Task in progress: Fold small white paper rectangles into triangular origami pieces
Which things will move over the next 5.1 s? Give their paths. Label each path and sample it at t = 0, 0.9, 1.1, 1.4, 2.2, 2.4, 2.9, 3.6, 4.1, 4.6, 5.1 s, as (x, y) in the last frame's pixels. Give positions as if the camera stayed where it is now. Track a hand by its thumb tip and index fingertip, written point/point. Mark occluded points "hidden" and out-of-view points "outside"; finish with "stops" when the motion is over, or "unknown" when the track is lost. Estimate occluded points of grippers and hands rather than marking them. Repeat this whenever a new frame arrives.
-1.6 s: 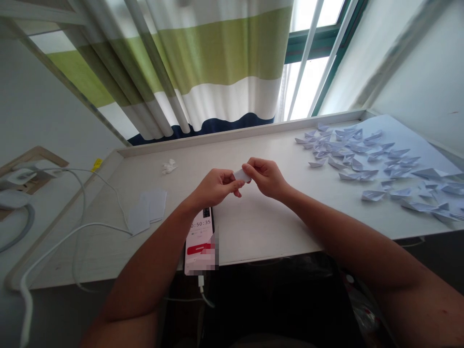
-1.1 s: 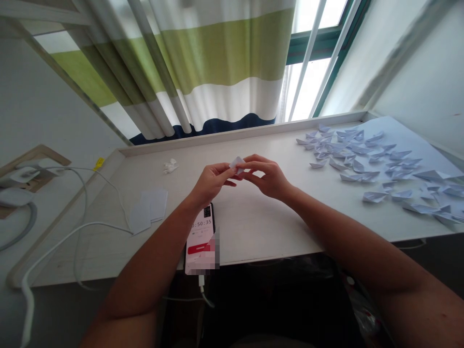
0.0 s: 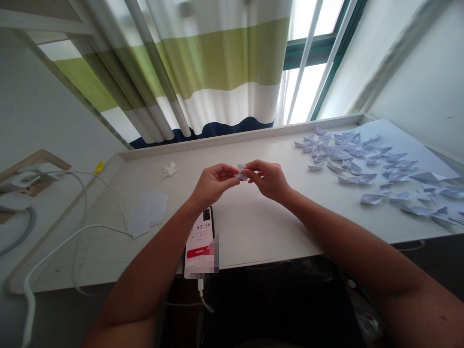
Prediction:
left hand: (245, 181)/(240, 174) (241, 173)/(237, 169) (243, 177)/(237, 168) (242, 173)/(239, 173) (243, 175)/(238, 180) (238, 169)/(237, 177) (240, 173)/(239, 170) (237, 169)/(234, 167) (235, 167)/(239, 164) (239, 170)/(237, 169) (245, 179)/(246, 169)
right hand: (240, 171)/(243, 175) (239, 171)/(239, 173) (238, 171)/(239, 174) (239, 172)/(240, 175) (237, 174)/(238, 182) (238, 170)/(239, 179) (238, 171)/(238, 178) (235, 176)/(237, 176) (242, 171)/(233, 169) (241, 179)/(231, 177) (237, 176)/(242, 178)

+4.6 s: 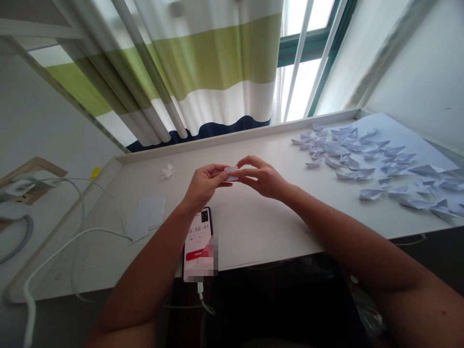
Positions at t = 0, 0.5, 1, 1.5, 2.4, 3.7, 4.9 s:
left hand: (234, 171)/(233, 169) (241, 179)/(242, 169) (242, 178)/(239, 177) (243, 178)/(241, 180) (243, 180)/(239, 175) (239, 172)/(234, 170) (234, 168)/(231, 169)
right hand: (237, 179)/(227, 178) (233, 177)/(238, 178) (234, 177)/(236, 175) (233, 176)/(237, 176) (236, 171)/(236, 172) (232, 175)/(233, 172) (239, 163)/(243, 169)

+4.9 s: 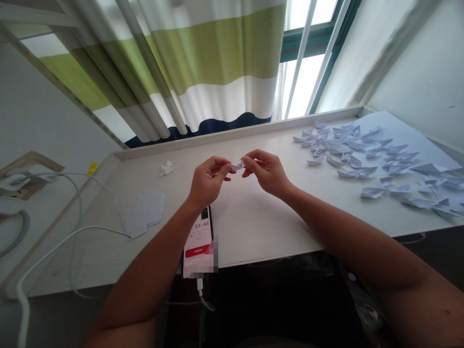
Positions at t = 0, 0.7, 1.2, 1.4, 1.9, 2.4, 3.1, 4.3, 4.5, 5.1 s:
small folded white paper boat: (238, 166) (239, 165) (235, 169) (236, 171) (237, 169) (238, 171) (240, 170) (236, 180) (236, 178) (299, 149)
left hand: (235, 164)/(232, 166) (240, 172)/(230, 171) (240, 172)/(234, 171) (239, 174)/(235, 175) (242, 173)/(235, 160) (240, 171)/(235, 177) (241, 171)/(241, 172) (242, 178)/(237, 182) (243, 177)/(237, 182) (296, 151)/(293, 155)
right hand: (241, 159)/(244, 165) (236, 174)/(247, 164) (236, 174)/(234, 175) (235, 177)/(234, 177) (236, 174)/(239, 166) (233, 175)/(238, 178) (236, 169)/(235, 166) (236, 179)/(233, 177) (236, 174)/(234, 175) (302, 147)/(303, 148)

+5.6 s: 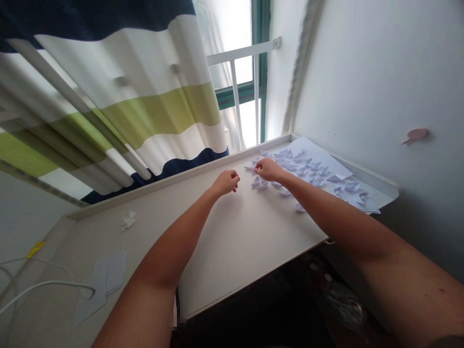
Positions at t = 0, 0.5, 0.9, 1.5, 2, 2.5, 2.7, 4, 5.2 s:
white paper rectangle: (91, 295) (91, 295) (72, 324) (106, 260) (167, 222) (179, 232) (181, 234) (180, 239) (179, 233)
left hand: (239, 182)/(238, 183) (112, 247)/(119, 242) (81, 328)/(90, 305) (108, 253)/(103, 245) (169, 218)/(172, 220) (173, 227)/(179, 224) (179, 228)/(181, 218) (179, 229)/(181, 230) (177, 227)/(176, 226)
right hand: (254, 173)/(255, 176) (135, 241)/(129, 240) (98, 315)/(96, 305) (110, 247)/(116, 244) (170, 223)/(178, 215) (179, 219)/(192, 219) (177, 228)/(183, 219) (176, 230)/(192, 231) (176, 218)/(186, 218)

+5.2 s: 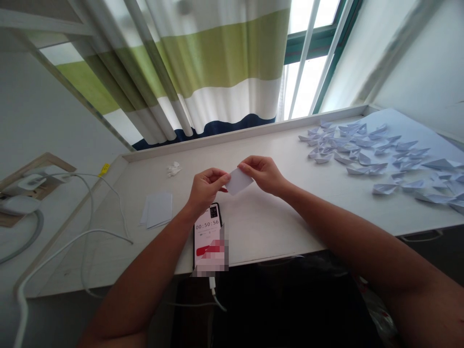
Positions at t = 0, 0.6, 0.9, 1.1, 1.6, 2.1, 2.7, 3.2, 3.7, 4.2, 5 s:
white paper rectangle: (238, 181) (236, 177) (232, 174) (232, 174) (236, 181) (235, 180) (232, 182) (235, 185) (234, 182) (240, 192) (241, 190)
left hand: (235, 174)/(228, 177) (233, 174)/(227, 174) (233, 175)/(228, 174) (232, 175)/(228, 172) (234, 180)/(233, 177) (236, 183)/(233, 176) (239, 186)/(234, 178) (236, 180)/(231, 187) (234, 177)/(231, 182) (240, 185)/(235, 189) (240, 190)/(237, 191)
right hand: (236, 164)/(239, 171) (233, 177)/(240, 179) (235, 173)/(237, 172) (236, 173)/(237, 169) (235, 174)/(236, 176) (234, 180)/(233, 175) (231, 184)/(234, 184) (232, 180)/(235, 187) (233, 179)/(237, 185) (232, 183)/(237, 187) (238, 178)/(242, 185)

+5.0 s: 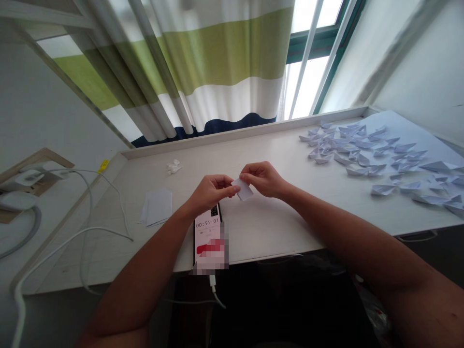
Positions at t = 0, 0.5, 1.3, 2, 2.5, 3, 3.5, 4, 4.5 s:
white paper rectangle: (242, 189) (236, 181) (232, 178) (231, 177) (233, 180) (232, 181) (232, 180) (231, 179) (234, 184)
left hand: (241, 188)/(238, 189) (238, 179)/(235, 184) (237, 177)/(236, 178) (235, 176)/(233, 179) (236, 180)/(237, 181) (238, 182)/(239, 185) stops
right hand: (239, 177)/(242, 184) (236, 174)/(239, 178) (237, 173)/(228, 173) (236, 175)/(231, 174) (234, 178)/(233, 178) (234, 182)/(233, 177) (230, 183)/(234, 184) (235, 167)/(235, 180) (232, 179)/(236, 183)

